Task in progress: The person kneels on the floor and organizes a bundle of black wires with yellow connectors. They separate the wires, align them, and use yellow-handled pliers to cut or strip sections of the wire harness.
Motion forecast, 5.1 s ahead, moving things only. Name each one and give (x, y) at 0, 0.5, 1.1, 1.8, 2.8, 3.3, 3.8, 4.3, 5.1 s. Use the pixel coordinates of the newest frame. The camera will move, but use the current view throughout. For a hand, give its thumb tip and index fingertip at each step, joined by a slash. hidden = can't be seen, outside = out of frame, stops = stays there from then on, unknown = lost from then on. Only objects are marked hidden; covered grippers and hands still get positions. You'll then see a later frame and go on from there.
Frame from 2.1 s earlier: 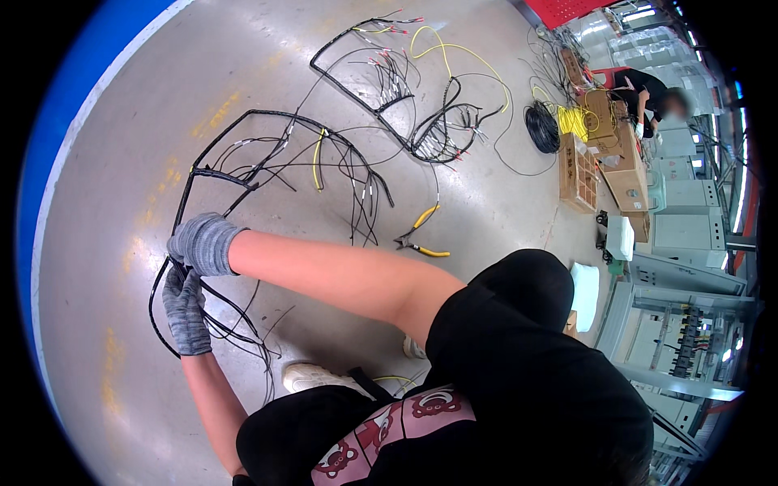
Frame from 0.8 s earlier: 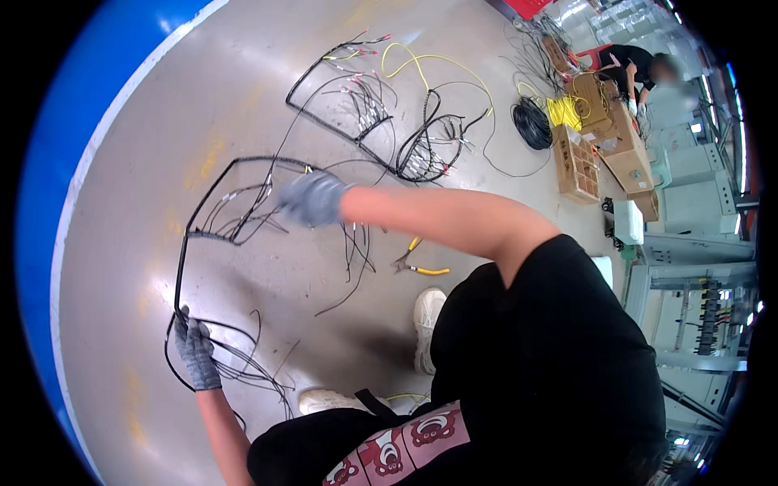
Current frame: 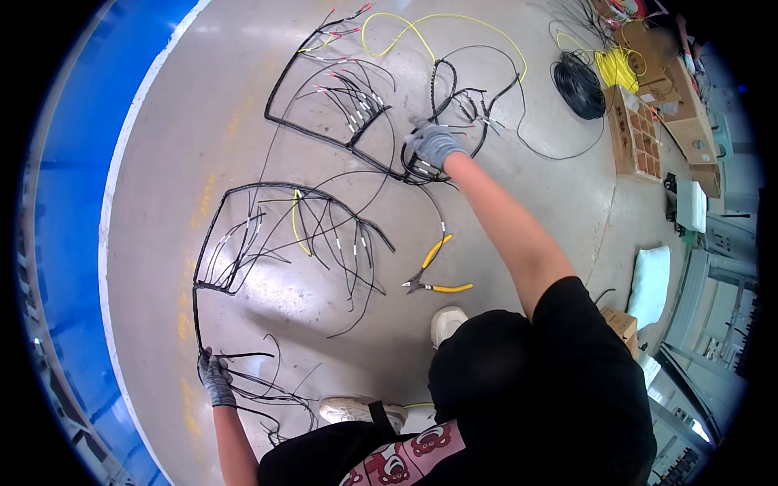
black wire harness: (201, 347) (200, 354) (204, 349) (202, 342) (212, 331) (217, 327) (214, 330) (215, 326) (212, 332)
left hand: (212, 356)/(208, 348) (211, 360)/(207, 354) (213, 355)/(210, 348) (212, 350)/(209, 341) (226, 342)/(221, 328) (235, 336)/(223, 323) (226, 343)/(223, 329) (230, 338)/(230, 331) (218, 345)/(223, 341)
right hand: (408, 136)/(413, 132) (424, 91)/(420, 78) (555, 66)/(545, 58) (581, 155)/(578, 150) (230, 330)/(231, 321) (225, 337)/(227, 338) (220, 332)/(223, 333) (214, 326)/(217, 327) (224, 329)/(219, 325)

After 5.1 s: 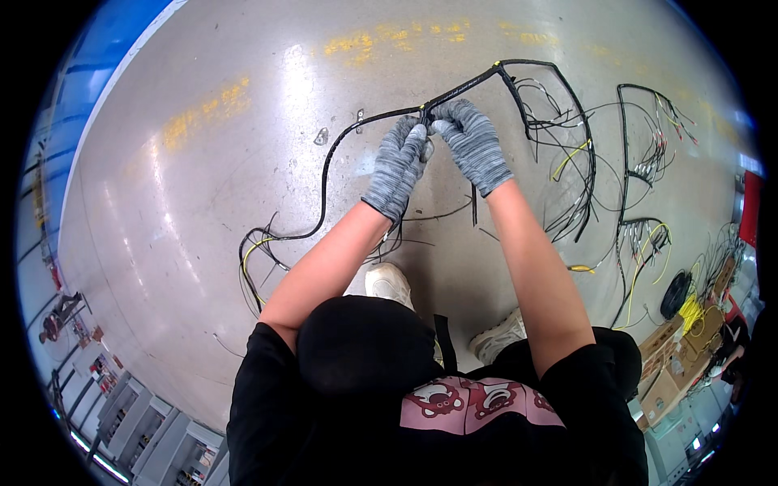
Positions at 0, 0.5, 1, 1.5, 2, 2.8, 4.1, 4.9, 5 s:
black wire harness: (425, 109) (425, 107) (430, 102) (428, 107) (435, 108) (432, 111) (436, 114) (444, 103) (438, 106)
left hand: (424, 127)/(433, 132) (424, 126)/(429, 126) (424, 129)/(429, 115) (433, 138)/(435, 117) (423, 128)/(421, 134) (421, 128)/(419, 136) (438, 121)/(431, 130) (435, 115)/(427, 105) (424, 114)/(417, 97)
right hand: (439, 124)/(436, 114) (438, 125)/(439, 120) (432, 120)/(430, 124) (428, 124)/(429, 129) (436, 133)/(429, 132) (438, 138)/(434, 136) (448, 129)/(444, 134) (450, 119)/(437, 130) (446, 119)/(434, 130)

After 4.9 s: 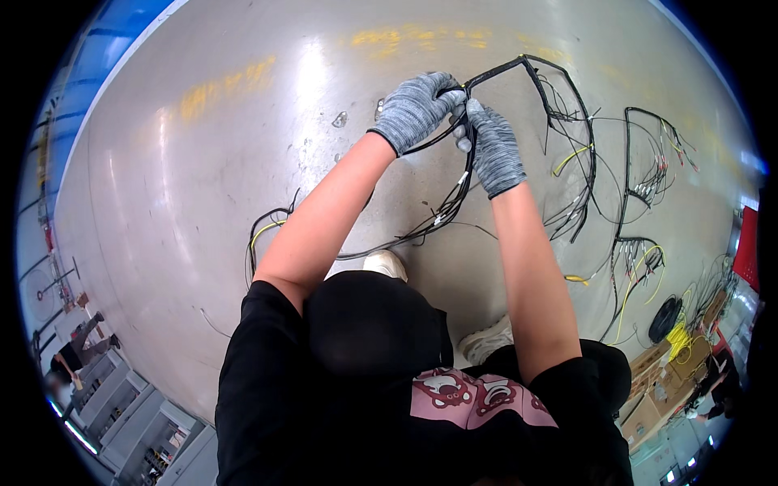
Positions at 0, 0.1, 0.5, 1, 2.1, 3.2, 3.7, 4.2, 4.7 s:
black wire harness: (468, 87) (463, 88) (449, 90) (442, 88) (423, 100) (411, 109) (407, 107) (449, 116) (452, 110)
left hand: (459, 96)/(452, 87) (451, 90)/(445, 76) (445, 114)/(431, 105) (439, 131)/(436, 124) (414, 120)/(416, 115) (400, 121)/(400, 125) (394, 131)/(397, 123) (439, 144)/(448, 137) (447, 137)/(455, 131)
right hand: (472, 102)/(459, 111) (468, 101)/(456, 111) (454, 109)/(444, 112) (439, 108)/(440, 122) (422, 120)/(421, 122) (402, 125)/(403, 125) (399, 130)/(406, 128) (451, 142)/(453, 143) (455, 140)/(454, 141)

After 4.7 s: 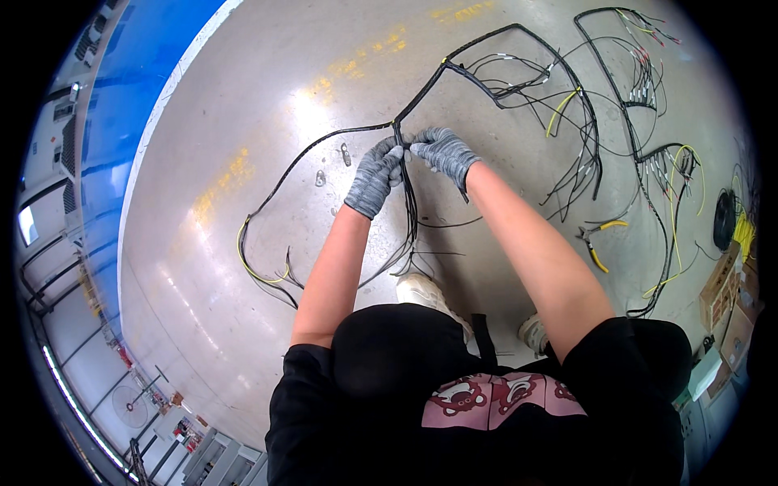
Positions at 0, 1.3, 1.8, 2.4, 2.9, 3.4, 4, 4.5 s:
black wire harness: (396, 124) (383, 127) (384, 130) (381, 122) (367, 126) (364, 135) (365, 136) (403, 119)
left hand: (403, 151)/(409, 141) (391, 143)/(393, 148) (389, 145)/(388, 146) (386, 140)/(390, 138) (368, 141)/(370, 139) (370, 148)/(372, 150) (370, 149)/(371, 151) (410, 131)/(413, 134)
right hand: (414, 148)/(415, 148) (385, 168)/(390, 168) (386, 188)/(393, 186) outside (389, 484)/(367, 475) (377, 475)/(350, 471) (378, 416)/(349, 416) (458, 244)/(449, 239)

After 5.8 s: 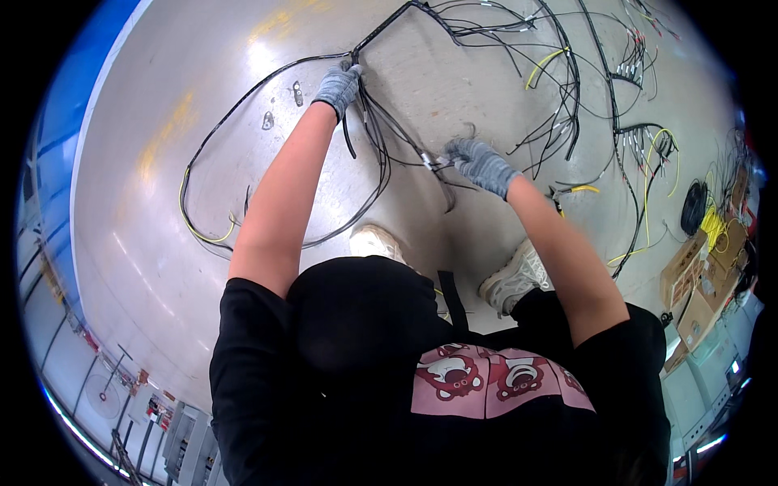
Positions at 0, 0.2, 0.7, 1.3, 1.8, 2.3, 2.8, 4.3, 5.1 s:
black wire harness: (355, 55) (348, 56) (345, 56) (346, 56) (343, 55) (350, 55) (365, 85) (369, 89) (370, 90)
yellow-handled pliers: (568, 194) (568, 194) (568, 194) (576, 180) (538, 206) (453, 306) (451, 194) (442, 196) (445, 211)
right hand: (455, 157)/(449, 150) (546, 181)/(549, 176) (555, 228)/(566, 218) (564, 201)/(569, 183) (535, 217)/(534, 198) (472, 326)/(454, 310) (466, 209)/(467, 206) (445, 207)/(439, 205) (443, 222)/(458, 224)

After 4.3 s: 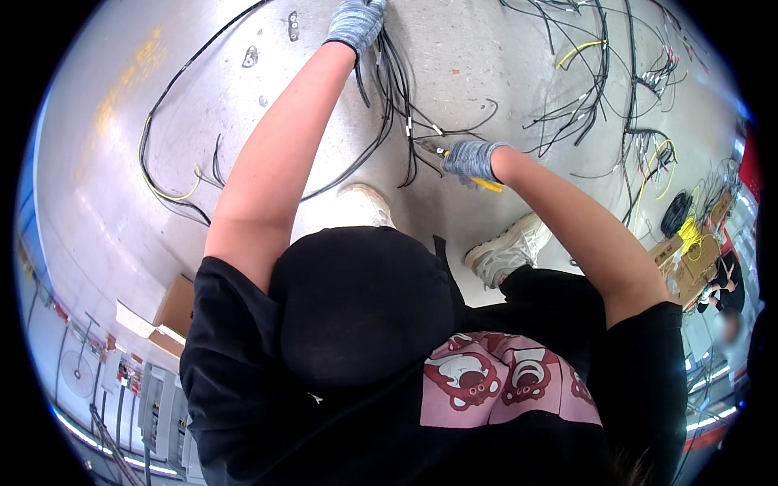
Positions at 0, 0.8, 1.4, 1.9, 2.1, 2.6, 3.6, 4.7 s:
black wire harness: (384, 30) (386, 31) (391, 53) (389, 57) (389, 58) (389, 58) (381, 25) outside
yellow-handled pliers: (462, 166) (463, 183) (460, 195) (449, 188) (451, 188) (456, 180) (519, 200) (519, 200)
left hand: (378, 1)/outside outside/(366, 3) outside outside/(368, 1) outside/(370, 1) outside (377, 0)/outside (384, 1)/(381, 8)
right hand: (452, 174)/(444, 170) (448, 190)/(462, 194) (442, 185)/(445, 196) (432, 182)/(440, 196) (432, 180)/(441, 195) (435, 165)/(449, 182) (451, 152)/(446, 145) (409, 142)/(414, 130)

